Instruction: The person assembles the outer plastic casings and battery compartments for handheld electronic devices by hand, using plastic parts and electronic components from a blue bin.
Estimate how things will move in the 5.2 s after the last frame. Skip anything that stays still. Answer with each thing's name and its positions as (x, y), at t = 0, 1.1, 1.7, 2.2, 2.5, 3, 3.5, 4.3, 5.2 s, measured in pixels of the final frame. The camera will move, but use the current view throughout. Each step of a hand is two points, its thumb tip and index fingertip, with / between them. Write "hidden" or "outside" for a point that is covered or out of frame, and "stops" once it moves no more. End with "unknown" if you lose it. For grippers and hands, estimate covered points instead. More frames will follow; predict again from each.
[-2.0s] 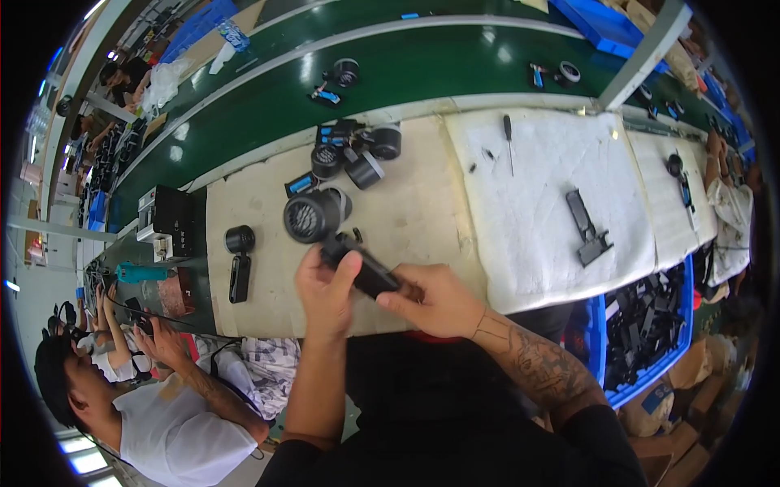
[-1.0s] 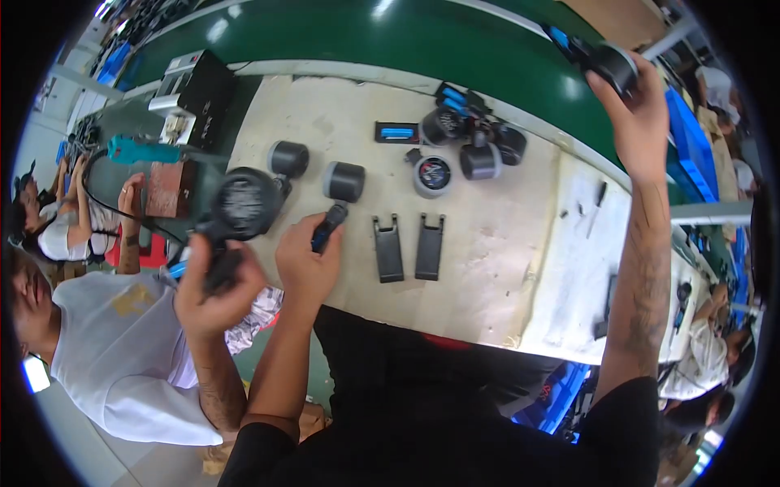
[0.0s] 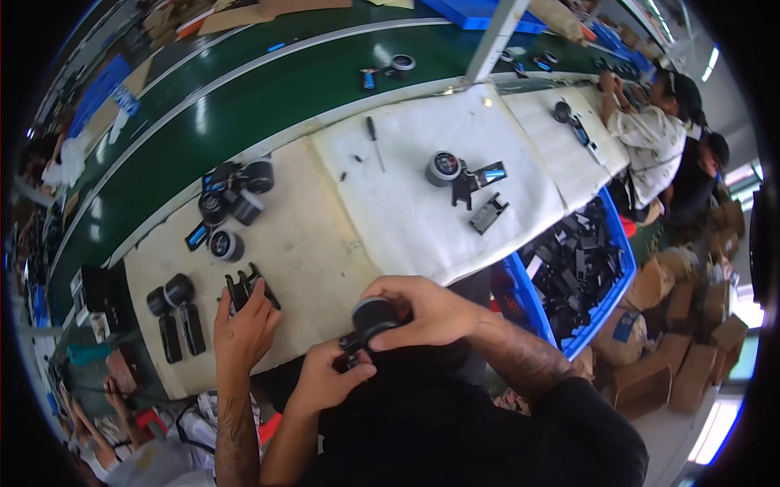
black handheld fan: (368, 326) (329, 333) (294, 292) (252, 310) (243, 304) (240, 293) (250, 300) (263, 316) (250, 273)
black handheld fan with open handle: (461, 174) (559, 108) (550, 110) stops
black plastic handle cover: (463, 190) (463, 190) (463, 190) (463, 190) (463, 190) (463, 190) (463, 190) (463, 190) (427, 162)
left hand: (371, 367)/(368, 362) (322, 367)/(314, 347) (290, 310)/(291, 288) (293, 306)/(284, 287) (266, 298)/(280, 286) (295, 300)/(299, 296) (309, 305)/(314, 295) (264, 325)/(267, 309) (253, 273)/(276, 259)
right hand: (380, 342)/(363, 311) (542, 96)/(559, 80) (344, 301)/(336, 247) (343, 266)/(319, 263) (331, 309)/(303, 235) (296, 266)/(284, 211) (298, 276)/(271, 239) (474, 161)/(475, 148) (434, 171)/(424, 154)

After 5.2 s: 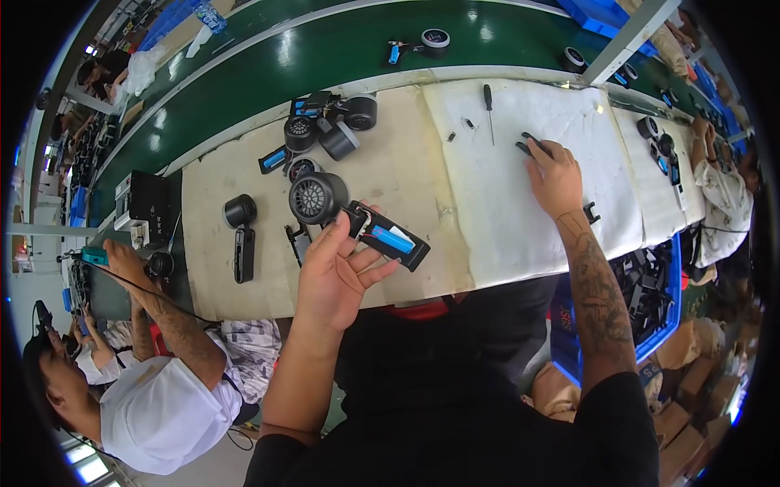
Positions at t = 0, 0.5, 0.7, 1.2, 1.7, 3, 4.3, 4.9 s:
black handheld fan: (350, 217) (353, 220) (356, 219) (352, 218) (357, 231) (308, 187) (273, 207) (223, 213)
black plastic handle cover: (536, 150) (461, 202) (403, 231) (392, 224) (402, 260) (315, 215) (291, 219) (215, 220)
left hand: (337, 215)/(365, 205) (349, 223)/(375, 211) (350, 218)/(377, 203) (344, 223)/(375, 202) (364, 241)/(369, 221) (273, 192)/(307, 169) (258, 203)/(283, 199) (198, 212)/(211, 198)
right hand: (537, 160)/(532, 140) (472, 216)/(473, 178) (416, 258)/(402, 230) (411, 247)/(392, 220) (400, 273)/(419, 267) (325, 248)/(358, 238) (302, 239)/(324, 252) (310, 62)/(297, 48)

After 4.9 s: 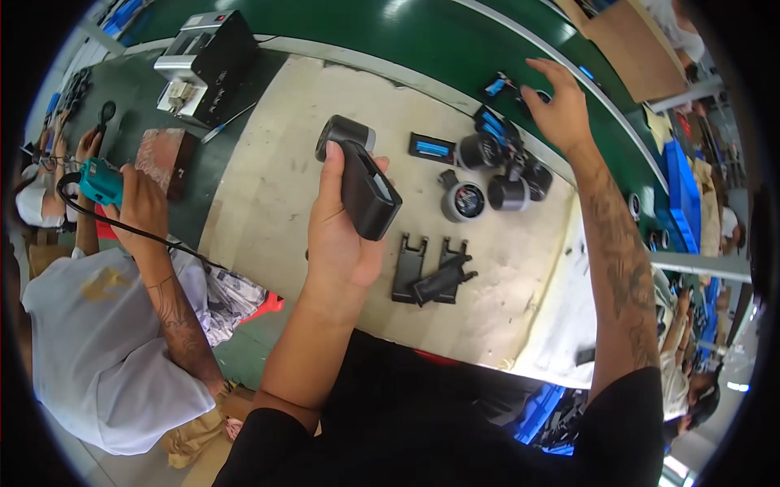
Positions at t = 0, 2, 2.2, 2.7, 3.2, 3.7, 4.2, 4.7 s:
black handheld fan: (360, 177) (347, 212) stops
black handheld fan: (517, 94) (564, 230) (500, 268) (471, 276) (450, 275) (463, 286) (482, 257) (487, 257)
black plastic handle cover: (369, 195) hidden (329, 241) stops
left hand: (329, 151)/(358, 147) (387, 240)/(387, 218) (486, 264)/(528, 304) (505, 327)/(522, 296) (502, 307)/(496, 288) (510, 328)/(515, 313) (511, 325)/(517, 304) (514, 326)/(517, 321)
right hand: (533, 95)/(534, 72) (603, 282)/(645, 220) (589, 315)/(591, 279) (572, 338)/(528, 316) (535, 346)/(567, 324) (573, 315)/(514, 319) (567, 334)/(572, 288) (577, 333)/(582, 287)

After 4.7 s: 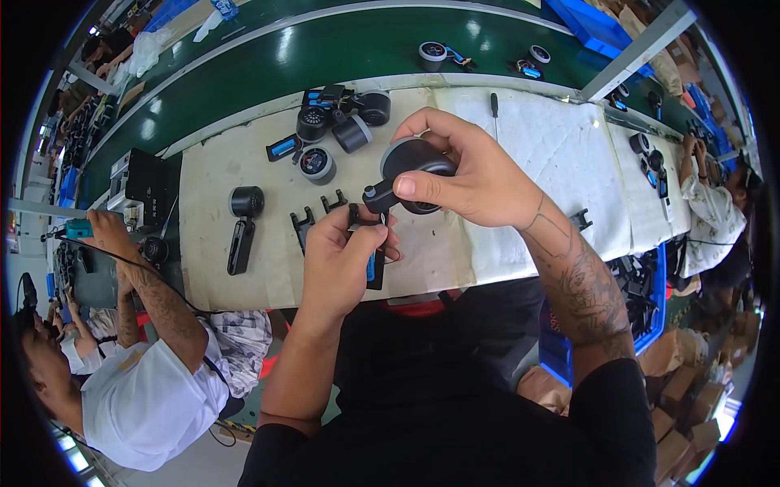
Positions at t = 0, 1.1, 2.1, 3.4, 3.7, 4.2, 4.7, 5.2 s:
black handheld fan: (399, 195) (361, 218) (368, 189) (372, 213) (373, 211) (357, 201) (352, 201) (212, 221)
black plastic handle cover: (580, 220) hidden (517, 208) (420, 240) (420, 246) (394, 240) (375, 246) (202, 251)
left hand: (378, 224)/(386, 220) (347, 233)/(360, 228) (363, 194)/(382, 194) (388, 229)/(385, 200) (379, 241)/(385, 206) (361, 226)/(383, 204) (340, 220)/(355, 209) (202, 223)/(184, 219)
right hand: (398, 185)/(399, 147) (483, 109)/(479, 106) (511, 226)/(521, 195) (407, 272)/(427, 270) (416, 295)/(443, 280) (383, 275)/(409, 272) (364, 285)/(376, 266) (614, 276)/(627, 281)

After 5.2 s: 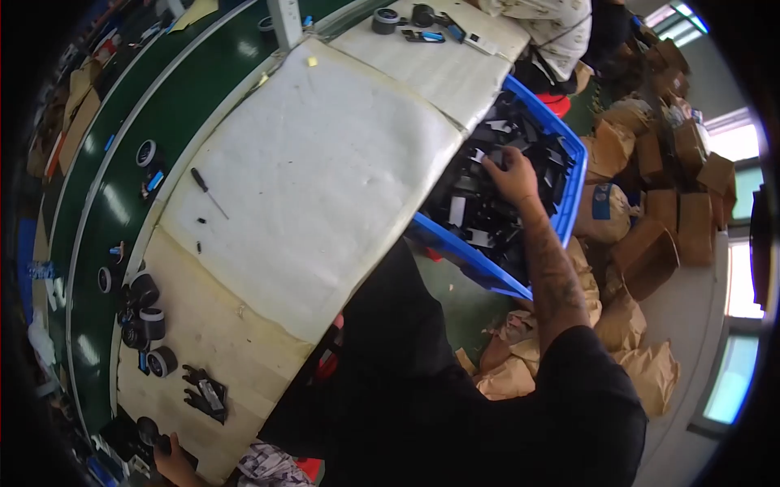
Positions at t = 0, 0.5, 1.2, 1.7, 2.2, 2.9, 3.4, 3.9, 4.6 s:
black handheld fan with open handle: (111, 270) (111, 270) (131, 273) (181, 345) stops
black handheld fan with open handle: (150, 168) (150, 168) (150, 168) (150, 168) (130, 191) (248, 339) (219, 339) stops
bunch of black plastic covers: hidden (535, 118) (568, 119) (262, 213) (250, 220) stops
bunch of black plastic covers: hidden hidden hidden hidden hidden (456, 173) (507, 161) (331, 127) (288, 157)
left hand: (167, 434)/(159, 440) (141, 394)/(137, 402) (139, 283)/(132, 257) (159, 211)/(137, 189) (137, 194)/(123, 180) (261, 351)/(229, 322) (249, 355)/(213, 340) (248, 351)/(215, 337) (232, 354)/(201, 341)
right hand: (484, 161)/(505, 149) (511, 120)/(526, 109) (547, 114)/(563, 102) (262, 221)/(229, 183) (485, 140)/(494, 133) (445, 178)/(455, 153) (496, 156)/(502, 148) (328, 139)/(322, 112) (501, 218)/(540, 207)

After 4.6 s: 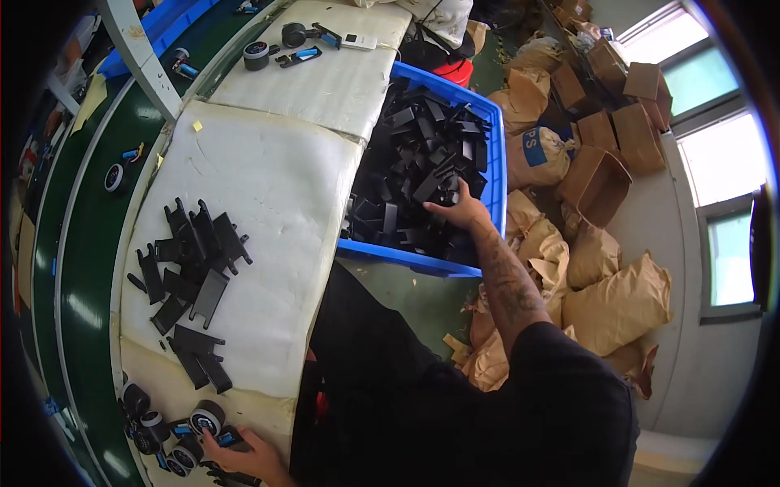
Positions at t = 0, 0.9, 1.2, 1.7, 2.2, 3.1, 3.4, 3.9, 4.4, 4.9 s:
bunch of black plastic covers: (441, 183) (464, 136) (327, 110) (225, 185) stops
bunch of black plastic covers: hidden hidden hidden hidden hidden (443, 130) (464, 121) (469, 118) (185, 283) (176, 294)
left hand: (234, 432)/(202, 431) (244, 427)/(210, 426) (244, 427)/(210, 426) (239, 429)/(206, 427) (250, 418)/(214, 415) (247, 425)/(214, 423) (246, 436)/(212, 440) (242, 437)/(219, 437) (249, 444)/(226, 444) (133, 374)/(121, 369)
right hand: (430, 207)/(466, 181) (449, 155)/(454, 140) (320, 143)/(326, 118) (362, 138)/(375, 122) (374, 206)/(364, 174) (426, 142)/(443, 124) (447, 134)/(464, 114) (451, 134)/(476, 111) (172, 311)/(165, 262) (178, 301)/(176, 252)

